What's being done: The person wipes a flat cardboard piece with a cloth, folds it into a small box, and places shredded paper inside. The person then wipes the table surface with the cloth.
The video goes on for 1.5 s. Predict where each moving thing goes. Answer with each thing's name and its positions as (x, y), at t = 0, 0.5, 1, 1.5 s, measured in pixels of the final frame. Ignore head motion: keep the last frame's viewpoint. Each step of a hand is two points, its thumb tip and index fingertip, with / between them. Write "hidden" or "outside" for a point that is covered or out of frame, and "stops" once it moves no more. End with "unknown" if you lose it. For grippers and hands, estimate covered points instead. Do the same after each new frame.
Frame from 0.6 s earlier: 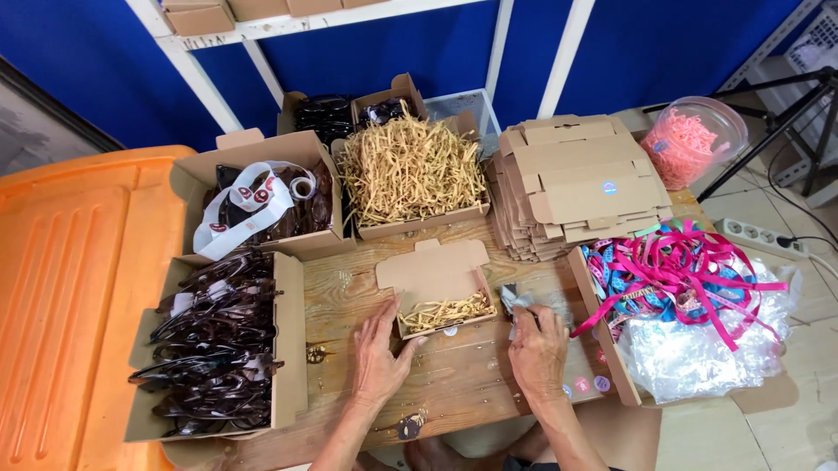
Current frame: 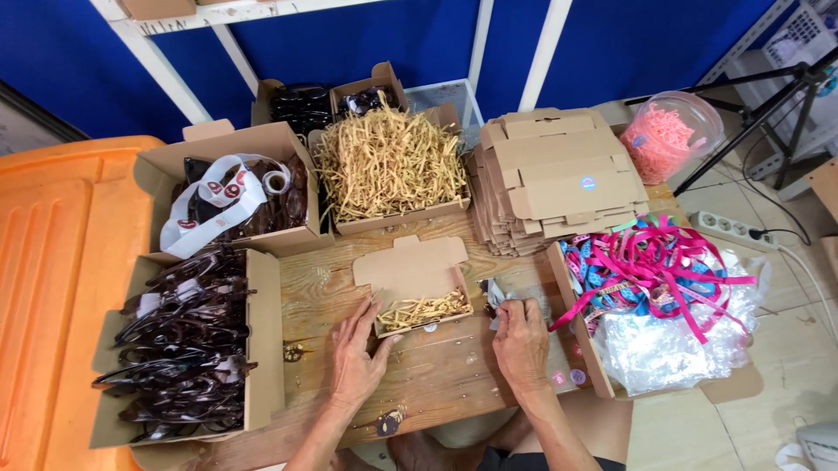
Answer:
left hand: (398, 339)/(380, 300) (398, 343)/(378, 303) (401, 340)/(379, 302) (397, 344)/(389, 318)

